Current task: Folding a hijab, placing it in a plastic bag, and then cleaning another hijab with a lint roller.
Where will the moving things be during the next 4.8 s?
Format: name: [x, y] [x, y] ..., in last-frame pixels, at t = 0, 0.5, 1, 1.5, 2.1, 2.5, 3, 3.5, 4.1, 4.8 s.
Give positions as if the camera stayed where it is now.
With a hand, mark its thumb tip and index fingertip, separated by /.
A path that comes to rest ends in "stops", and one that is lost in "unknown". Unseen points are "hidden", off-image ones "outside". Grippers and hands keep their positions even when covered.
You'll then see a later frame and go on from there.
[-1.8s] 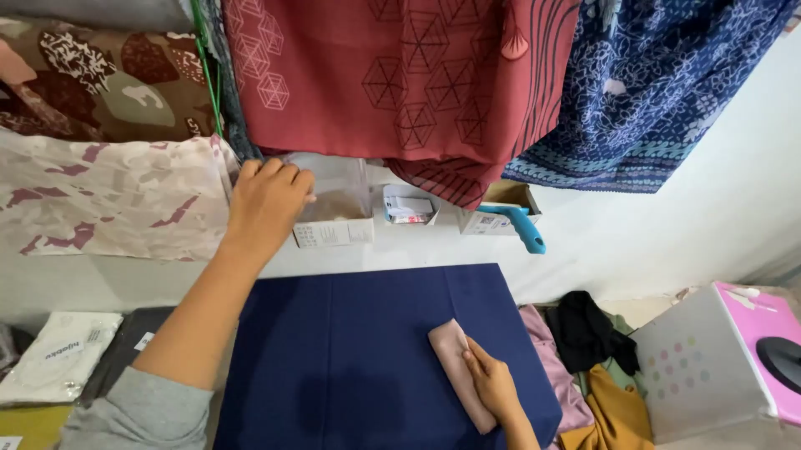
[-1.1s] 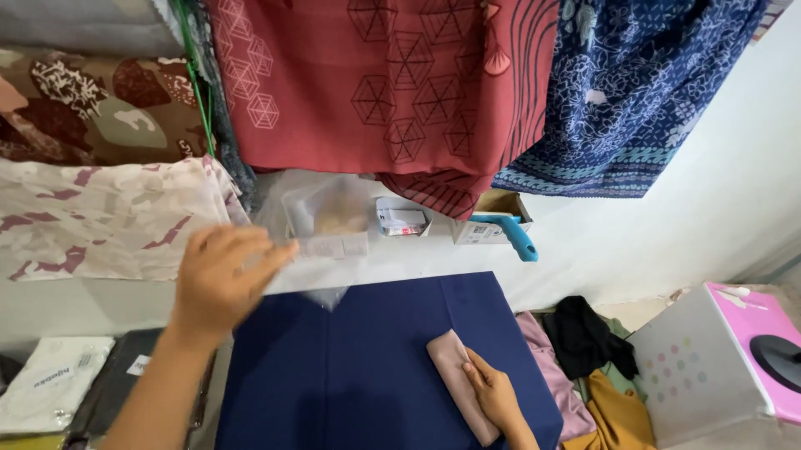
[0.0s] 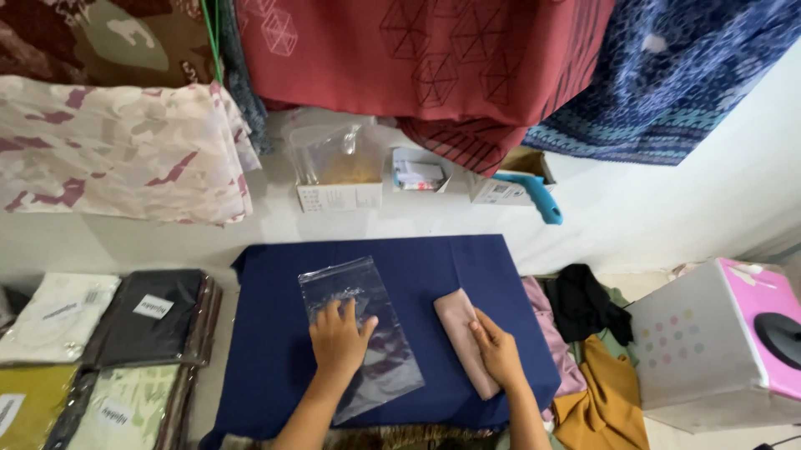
clear plastic bag: [360, 337] [350, 320] [340, 320] [343, 318] [356, 311] [361, 292] [363, 297] [360, 300] [356, 298] [363, 296]
folded dusty pink hijab with geometric pattern: [467, 344] [464, 341] [464, 342] [443, 358] [432, 337] [425, 331] [420, 323] [422, 327] [415, 322] [373, 301]
left hand: [373, 319]/[350, 301] [341, 343]/[369, 335] [383, 340]/[381, 335] [383, 326]/[381, 326] [400, 320]/[402, 312] [381, 325]/[385, 322] [356, 338]/[382, 330] [329, 341]/[352, 337] [401, 340]/[400, 308] [403, 342]/[397, 306]
right hand: [473, 324]/[472, 310] [473, 321]/[469, 307] [472, 322]/[468, 307] [439, 345]/[433, 328] [422, 343]/[416, 315] [418, 336]/[415, 312] [406, 326]/[404, 299] [422, 370]/[413, 336] [409, 371]/[404, 339] [396, 347]/[386, 322]

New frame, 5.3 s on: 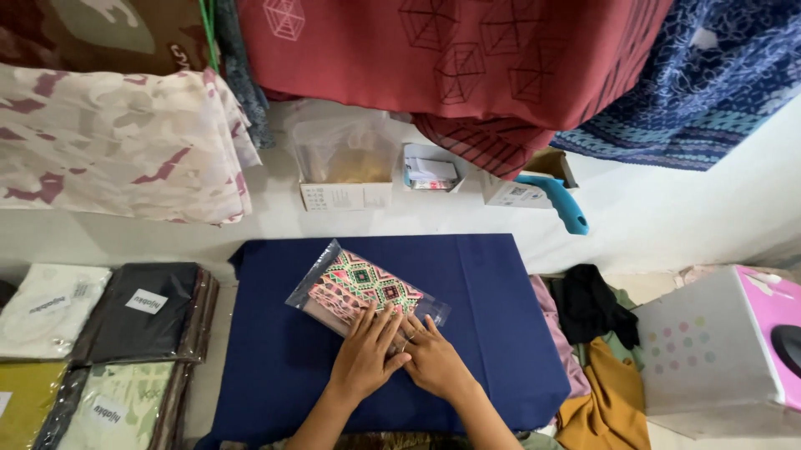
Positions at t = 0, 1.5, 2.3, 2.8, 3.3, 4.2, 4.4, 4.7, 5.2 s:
clear plastic bag: [365, 299] [379, 321] [425, 300] [351, 309] [381, 355] stops
folded dusty pink hijab with geometric pattern: [363, 297] [376, 318] [419, 307] [349, 324] [363, 356] stops
left hand: [411, 355]/[401, 312] [373, 314]/[364, 282] [416, 266]/[415, 260] [317, 269]/[310, 271] [428, 395]/[420, 369] [285, 334]/[288, 310] [278, 334]/[286, 317] stops
right hand: [396, 353]/[386, 330] [381, 325]/[409, 292] [436, 343]/[466, 310] [400, 264]/[399, 258] [481, 302]/[475, 291] [441, 207]/[434, 192] [451, 187]/[444, 190] [445, 180]/[443, 183] [446, 178]/[448, 175]

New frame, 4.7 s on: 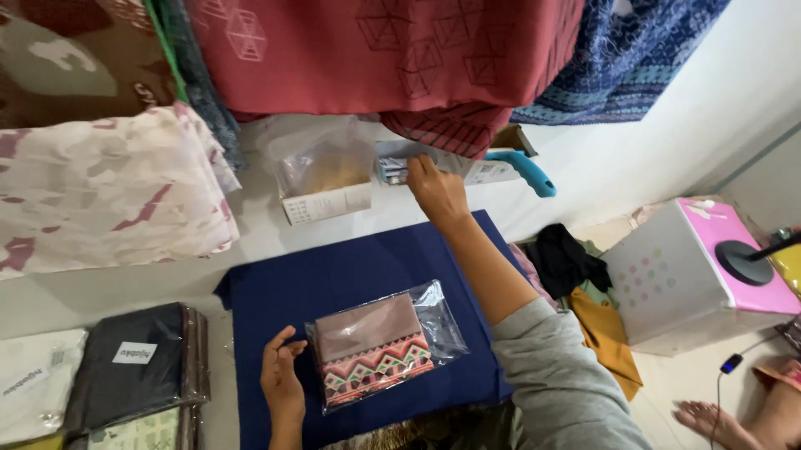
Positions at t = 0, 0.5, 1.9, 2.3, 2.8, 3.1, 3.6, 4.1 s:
white brand label card: hidden hidden [448, 320] [424, 316] [420, 312] [407, 326] [383, 335] [371, 341]
left hand: [281, 347]/[289, 331] [282, 347]/[290, 330] [289, 347]/[296, 337] [297, 347]/[305, 338] [296, 346]/[304, 338] [307, 345]/[313, 337] [347, 354]/[340, 334] [348, 356]/[340, 336]
right hand: [417, 167]/[416, 170] [418, 165]/[420, 161] [454, 321]/[455, 318] [423, 317]/[438, 320] [422, 311]/[428, 310] [408, 325]/[420, 323] [385, 330]/[392, 332] [390, 338]/[383, 334]

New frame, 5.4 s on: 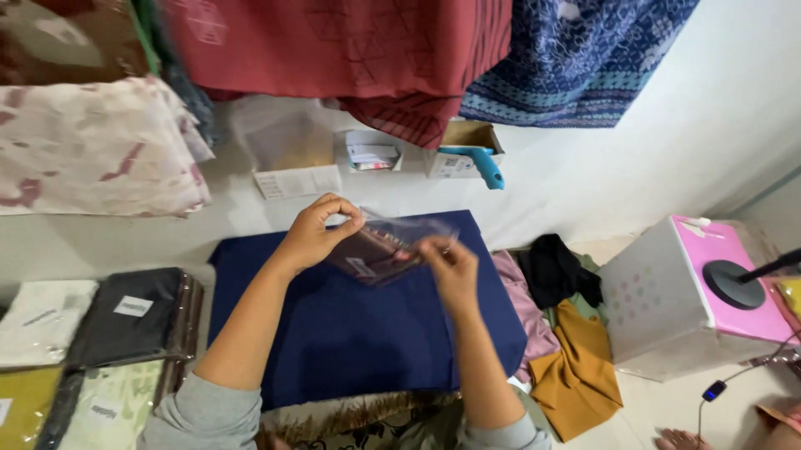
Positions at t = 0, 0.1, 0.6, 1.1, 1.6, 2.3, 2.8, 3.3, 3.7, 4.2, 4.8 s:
clear plastic bag: [386, 245] [383, 237] [380, 232] [378, 305] [376, 291] stops
folded dusty pink hijab with geometric pattern: [373, 251] [378, 244] [378, 237] [380, 285] [378, 290] stops
left hand: [363, 221]/[362, 220] [358, 214]/[357, 211] [351, 217]/[341, 213] [345, 347]/[349, 341] [346, 328]/[340, 328] [341, 311]/[334, 314] [382, 276]/[369, 252] [374, 277]/[374, 249] stops
right hand: [420, 245]/[422, 245] [426, 225]/[427, 223] [417, 216]/[418, 211] [417, 342]/[408, 333] [410, 312]/[410, 313] [408, 301]/[413, 307] [397, 283]/[400, 266] [374, 275]/[380, 252] stops

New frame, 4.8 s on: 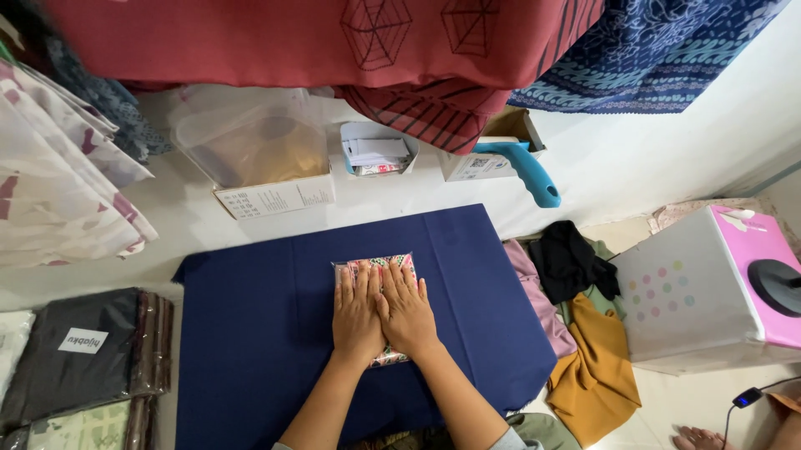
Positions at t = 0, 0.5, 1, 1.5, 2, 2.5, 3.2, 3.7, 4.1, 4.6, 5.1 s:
clear plastic bag: [376, 310] [377, 311] [374, 313] [375, 311] [378, 311] [382, 314] [397, 329] [386, 329] [386, 329] [385, 325] [384, 332]
folded dusty pink hijab with geometric pattern: [376, 310] [377, 311] [374, 313] [375, 311] [378, 311] [382, 314] [397, 329] [386, 329] [386, 329] [385, 325] [384, 332]
left hand: [377, 305]/[376, 268] [377, 306]/[375, 267] [380, 299]/[373, 270] [379, 298]/[374, 268] [387, 384]/[377, 355] [377, 370]/[372, 349] [350, 292]/[326, 267] [384, 317]/[374, 286] [386, 317]/[375, 286] [385, 308]/[373, 280] [372, 302]/[365, 285]
right hand: [376, 299]/[383, 270] [378, 298]/[383, 270] [384, 295]/[383, 270] [384, 296]/[384, 269] [384, 292]/[385, 266] [411, 371]/[405, 344] [423, 284]/[429, 277] [389, 316]/[392, 282] [389, 315]/[391, 283] [390, 310]/[392, 278] [465, 288]/[451, 274]

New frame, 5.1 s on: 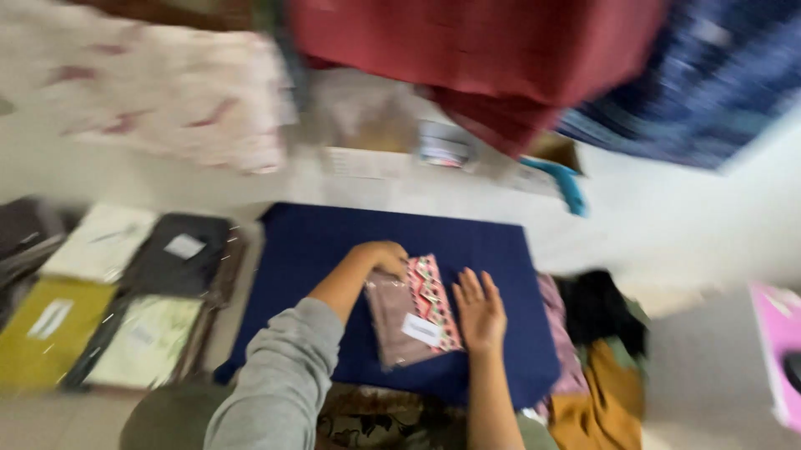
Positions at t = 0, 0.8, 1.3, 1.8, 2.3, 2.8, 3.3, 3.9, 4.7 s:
clear plastic bag: [412, 311] [153, 348] [162, 344] [153, 349] hidden hidden hidden hidden hidden
folded dusty pink hijab with geometric pattern: [412, 311] [153, 348] [162, 344] [153, 349] hidden hidden hidden hidden hidden
white brand label card: [422, 329] [159, 323] [166, 317] [151, 316] hidden hidden hidden hidden hidden
plain mauve hijab: [561, 340] [561, 340] [561, 340] [561, 340] [561, 340] [544, 324] [608, 340] [659, 389] [586, 360]
left hand: [409, 281]/[406, 268] [131, 370]/[122, 363] [147, 363]/[137, 367] [167, 313]/[118, 326] [462, 270]/[454, 246] [483, 276]/[477, 261] [480, 276]/[476, 264] [622, 435]/[625, 407] [533, 255]/[534, 245]
right hand: [493, 287]/[484, 273] [507, 291]/[496, 279] [497, 291]/[490, 280] [497, 292]/[491, 275] [612, 369]/[613, 363] [546, 362]/[540, 355] [677, 337]/[666, 335] outside/[778, 306] [728, 370]/[745, 346]

